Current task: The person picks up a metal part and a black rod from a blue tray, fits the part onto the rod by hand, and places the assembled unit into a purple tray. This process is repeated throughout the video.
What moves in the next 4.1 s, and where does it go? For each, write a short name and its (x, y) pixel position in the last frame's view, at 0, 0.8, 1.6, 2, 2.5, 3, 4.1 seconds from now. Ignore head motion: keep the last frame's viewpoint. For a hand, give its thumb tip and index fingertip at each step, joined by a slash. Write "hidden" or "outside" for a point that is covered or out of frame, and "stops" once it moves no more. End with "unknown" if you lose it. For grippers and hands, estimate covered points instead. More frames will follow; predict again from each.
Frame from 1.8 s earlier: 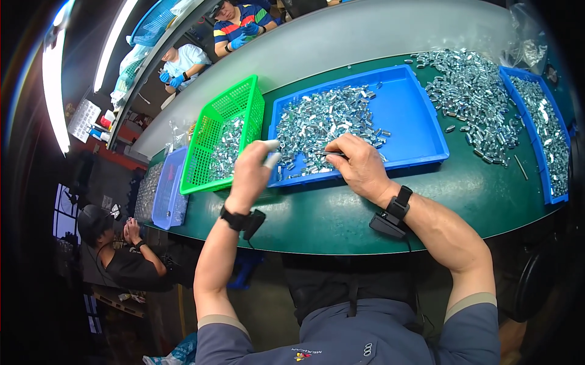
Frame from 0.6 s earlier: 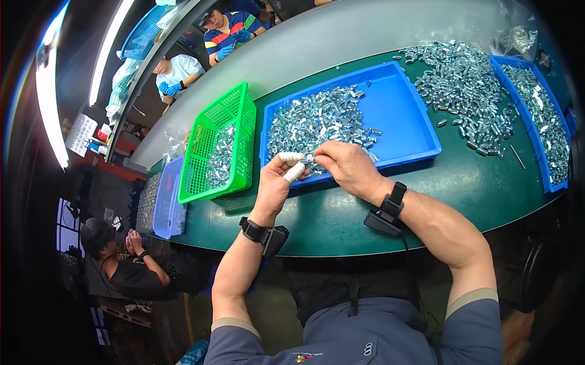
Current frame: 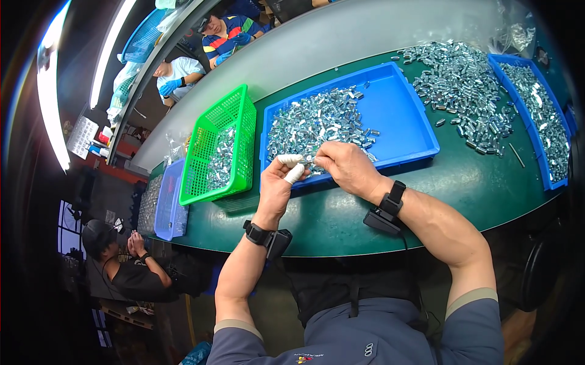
left hand: (300, 166)/(300, 158) (299, 166)/(300, 162) (285, 177)/(281, 169) (287, 177)/(284, 170) unknown

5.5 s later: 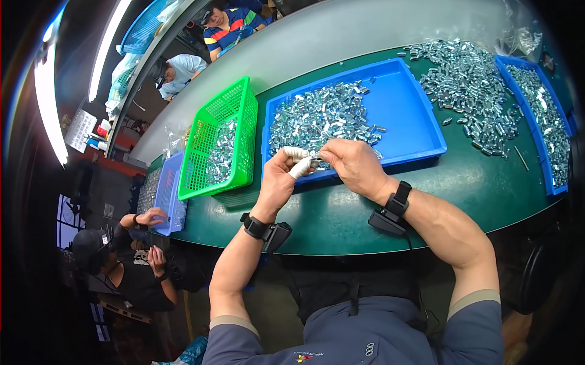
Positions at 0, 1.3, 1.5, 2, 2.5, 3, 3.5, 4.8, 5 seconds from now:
thin black rod: (320, 157) (318, 161) (330, 150) (330, 148) (329, 152) (318, 160) (321, 156) (320, 160) (327, 155)
small silver metal part: (313, 156) (312, 161) (284, 162) hidden hidden hidden hidden hidden hidden
small silver metal part: hidden hidden hidden hidden hidden (301, 153) (314, 155) (313, 160) (290, 161)
left hand: (307, 161)/(306, 155) (307, 164)/(307, 159) (275, 157)/(277, 154) (264, 159)/(262, 148) (284, 165)/(282, 160) (297, 153)/(297, 147) (307, 161)/(305, 155) (307, 162)/(306, 158) (283, 156)/(286, 155)

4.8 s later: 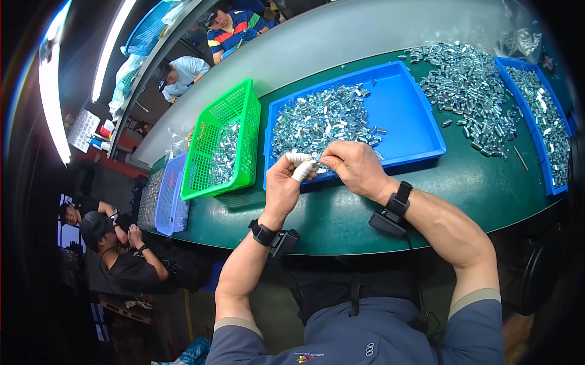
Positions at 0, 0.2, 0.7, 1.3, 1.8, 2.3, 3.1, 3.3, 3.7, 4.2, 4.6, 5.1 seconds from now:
thin black rod: (322, 162) (329, 157) (331, 157) (341, 153) (324, 154) (333, 156) (320, 165) (318, 168) (315, 165) (324, 164) (317, 167) (309, 172)
small silver metal part: (315, 162) (293, 162) hidden hidden hidden hidden hidden hidden hidden hidden hidden hidden
small silver metal part: hidden hidden hidden hidden (310, 154) (329, 158) (313, 168) (313, 170) (311, 166) (316, 165) (311, 168) (303, 173)
left hand: (309, 163)/(308, 159) (286, 157)/(288, 157) (234, 151)/(230, 145) (298, 163)/(292, 159) (308, 160)/(310, 153) (320, 165)/(322, 159) (306, 171)/(306, 167) (307, 171)/(307, 166) (307, 170)/(305, 165) (309, 170)/(307, 165) (307, 169)/(305, 166) (300, 173)/(300, 169)
right hand: (323, 160)/(328, 160) (324, 160)/(329, 156) (326, 161)/(330, 156) (338, 156)/(337, 151) (332, 154)/(327, 149) (338, 158)/(336, 154) (319, 170)/(324, 165) (321, 172)/(326, 167) (317, 170)/(323, 166) (322, 173)/(323, 160) (323, 171)/(324, 165) (312, 169)/(321, 170)

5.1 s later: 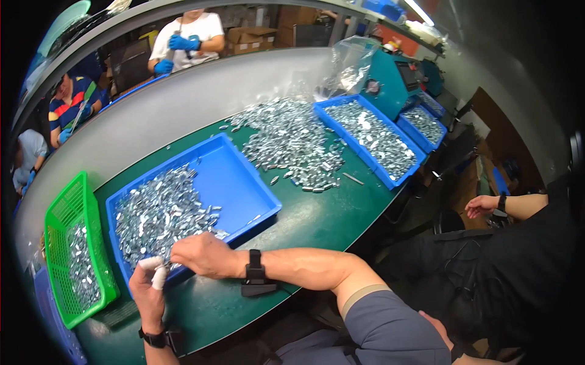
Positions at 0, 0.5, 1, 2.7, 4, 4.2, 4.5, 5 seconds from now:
thin black rod: (172, 263) (184, 252) (191, 238) (185, 243) (184, 248) (184, 251) (188, 243) (191, 237)
small silver metal part: (165, 264) (181, 252) hidden hidden hidden hidden hidden hidden
left hand: (163, 265)/(161, 261) (176, 259)/(176, 256) (134, 261)/(135, 261) (176, 254)/(173, 245) (176, 255)/(175, 249) (176, 255)/(176, 251) (170, 252)/(172, 252) (84, 251)/(81, 251)
right hand: (174, 259)/(182, 257) (187, 254)/(187, 251) (190, 242)/(188, 235) (188, 247)/(189, 243) (186, 249)/(191, 247) (184, 250)/(188, 247) (186, 248)/(187, 243) (187, 241)/(188, 234)

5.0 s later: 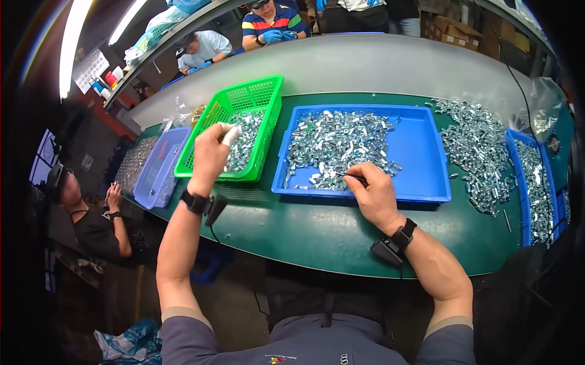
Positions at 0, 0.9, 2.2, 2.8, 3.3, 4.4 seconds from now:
thin black rod: (353, 177) (351, 179) (342, 180) (341, 182) (352, 178) (347, 175)
left hand: (241, 135)/(237, 134) (305, 180)/(307, 169) (330, 184)/(332, 177) (331, 185)/(332, 178) (257, 148)/(254, 141) (318, 179)/(315, 171)

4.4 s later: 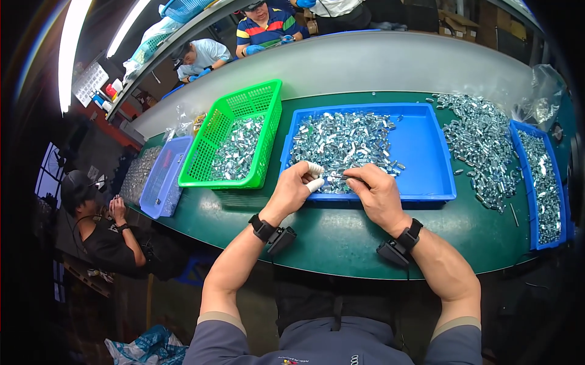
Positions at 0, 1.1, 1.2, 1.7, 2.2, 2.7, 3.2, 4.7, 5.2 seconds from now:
thin black rod: (350, 177) (352, 187) (356, 187) (360, 185) (362, 176) (358, 187) (352, 184) (354, 177) (361, 179)
small silver metal part: (324, 176) (346, 188) (347, 188) (350, 186) (351, 179) (349, 189) (347, 186) stops
left hand: (321, 182)/(318, 175) (340, 193)/(342, 183) (342, 193)/(343, 183) (345, 191)/(346, 182) (343, 187)/(344, 178) stops
right hand: (350, 182)/(348, 173) (353, 187)/(358, 185) (355, 188)/(359, 186) (355, 186)/(357, 183) (357, 182)/(360, 175) (356, 186)/(357, 183) (354, 185)/(357, 181) (360, 177)/(362, 177) (361, 178)/(365, 180)

